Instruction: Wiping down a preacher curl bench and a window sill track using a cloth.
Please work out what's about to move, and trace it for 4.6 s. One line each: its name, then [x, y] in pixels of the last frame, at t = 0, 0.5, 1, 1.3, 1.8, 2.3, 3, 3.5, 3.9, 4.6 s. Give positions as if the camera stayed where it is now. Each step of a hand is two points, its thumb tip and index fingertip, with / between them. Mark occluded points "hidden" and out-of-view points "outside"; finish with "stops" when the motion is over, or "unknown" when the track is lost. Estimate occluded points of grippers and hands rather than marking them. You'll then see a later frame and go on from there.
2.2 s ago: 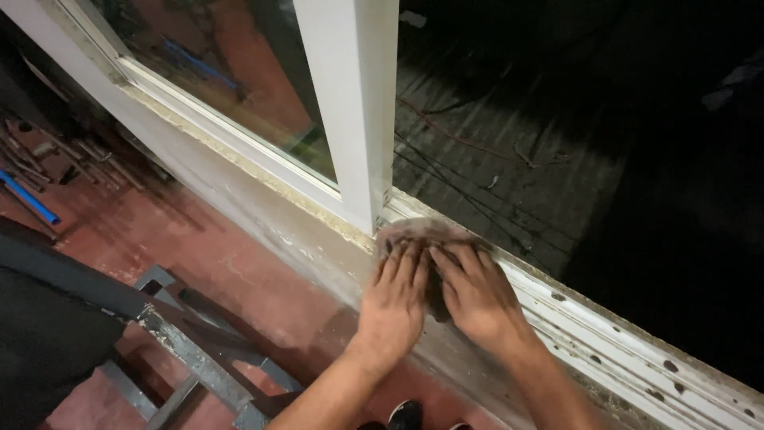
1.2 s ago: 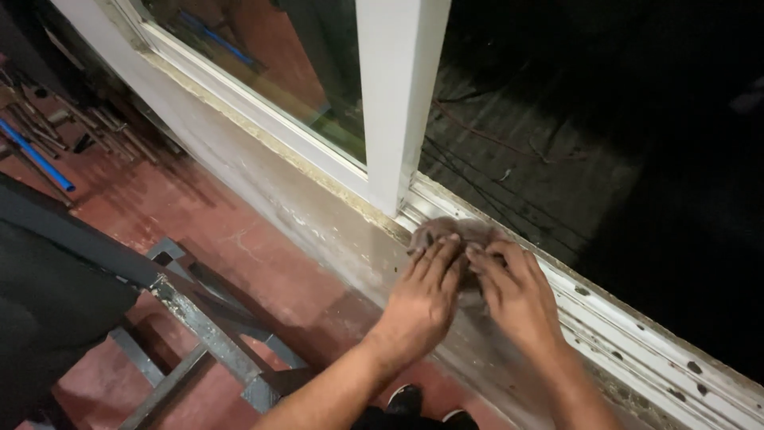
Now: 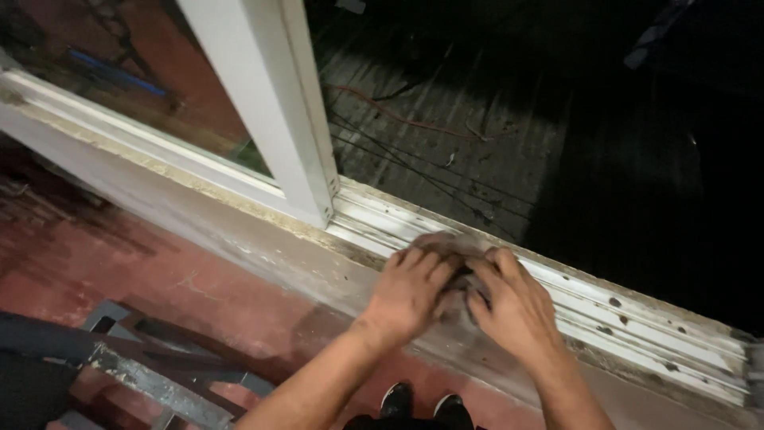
grey-brown cloth with a striped side: [456, 265] [513, 289] [539, 306] [551, 305] [525, 282] [496, 254] [537, 262] [628, 316] [561, 274] [583, 285]
left hand: [454, 297]/[456, 260] [503, 312]/[513, 273] [512, 294]/[521, 257] [530, 287]/[531, 245] [513, 236]/[513, 224] [496, 225]/[500, 219] [508, 247]/[506, 240] [512, 255]/[511, 241] [543, 269]/[553, 239] [576, 275]/[580, 250]
right hand: [473, 296]/[474, 260] [534, 313]/[531, 293] [558, 313]/[578, 283] [585, 298]/[592, 295] [525, 295]/[533, 276] [486, 275]/[494, 267] [527, 285]/[537, 267] [629, 334]/[644, 327] [556, 306]/[562, 292] [589, 309]/[594, 300]

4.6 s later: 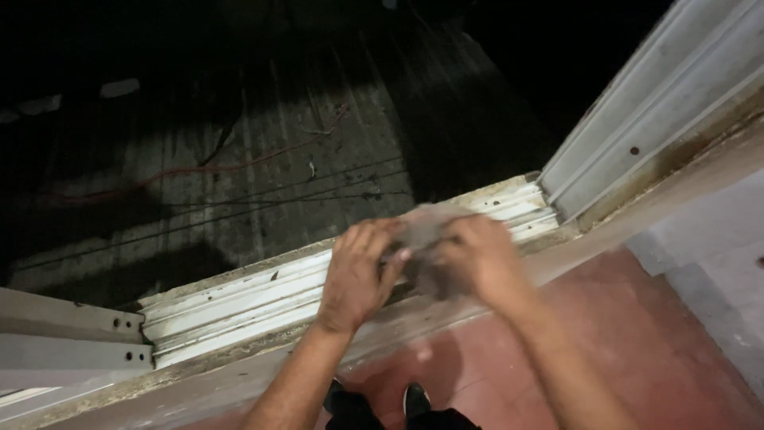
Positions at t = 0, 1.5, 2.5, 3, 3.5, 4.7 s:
grey-brown cloth with a striped side: [427, 247] [398, 248] [392, 252] [384, 256] [403, 236] [295, 256]
left hand: [409, 252]/[400, 226] [382, 242]/[382, 233] [368, 237]/[370, 223] [375, 242]/[375, 225] [387, 254]/[378, 226] [313, 261]/[328, 268]
right hand: [445, 263]/[442, 254] [411, 271]/[398, 257] [421, 267]/[409, 256] [394, 273]/[394, 268] [419, 252]/[417, 240] [320, 293]/[306, 253]

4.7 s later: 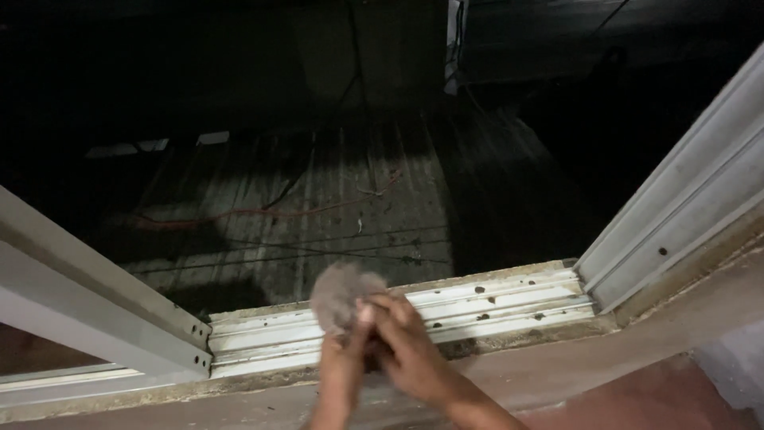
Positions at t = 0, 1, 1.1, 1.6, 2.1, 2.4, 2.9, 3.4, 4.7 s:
grey-brown cloth with a striped side: [349, 305] [238, 320] [239, 316] [266, 313] [252, 335] [317, 338] [332, 330] [317, 338] [252, 352]
left hand: [364, 312]/[374, 321] [269, 330]/[253, 312] [269, 326]/[255, 319] [299, 342]/[293, 307] [280, 373]/[275, 342] [349, 375]/[341, 350] [357, 362]/[349, 335] [338, 362]/[337, 335] [280, 387]/[279, 368]
right hand: [368, 343]/[361, 304] [341, 367]/[343, 329] [343, 366]/[343, 326] [340, 362]/[342, 323] [345, 363]/[345, 327] [360, 358]/[365, 325] [356, 342]/[359, 301] [352, 355]/[352, 318] [265, 401]/[252, 356]

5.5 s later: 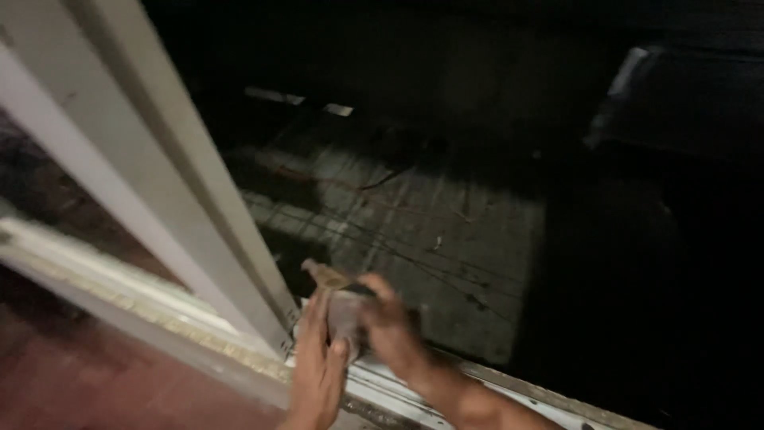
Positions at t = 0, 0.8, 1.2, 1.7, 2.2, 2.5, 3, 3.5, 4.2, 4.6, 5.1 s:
grey-brown cloth with a striped side: [344, 308] [283, 302] [260, 278] [274, 301] [277, 294] [266, 114] [276, 111] [302, 209] [355, 406] [397, 380] outside
left hand: [346, 331]/[322, 288] [245, 417]/[174, 377] outside/[178, 355] outside/[174, 347] [154, 428]/[121, 337] [213, 362]/[124, 289] outside/[145, 313] [286, 427]/[248, 307] outside/[316, 403] outside/[382, 403] outside/[436, 419]
right hand: [354, 298]/[349, 286] [199, 355]/[203, 328] [215, 345]/[201, 332] [224, 366]/[237, 308] [245, 301]/[252, 269] [241, 186]/[237, 164] [254, 165]/[252, 157] [258, 285]/[260, 255] outside/[321, 399] outside/[375, 395] outside

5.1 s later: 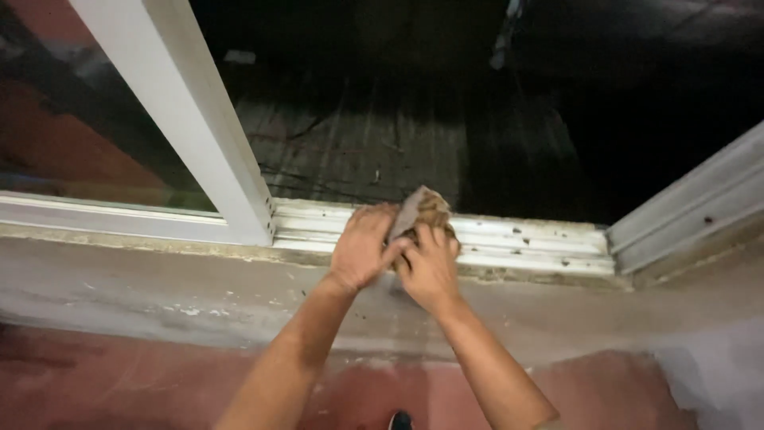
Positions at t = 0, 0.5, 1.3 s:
grey-brown cloth with a striped side: [420, 219] [449, 224] [506, 259]
left hand: [407, 246]/[399, 214] [411, 272]/[404, 213] [401, 284]/[403, 224]
right hand: [402, 259]/[407, 246] [431, 247]/[435, 241] [484, 280]/[493, 275]

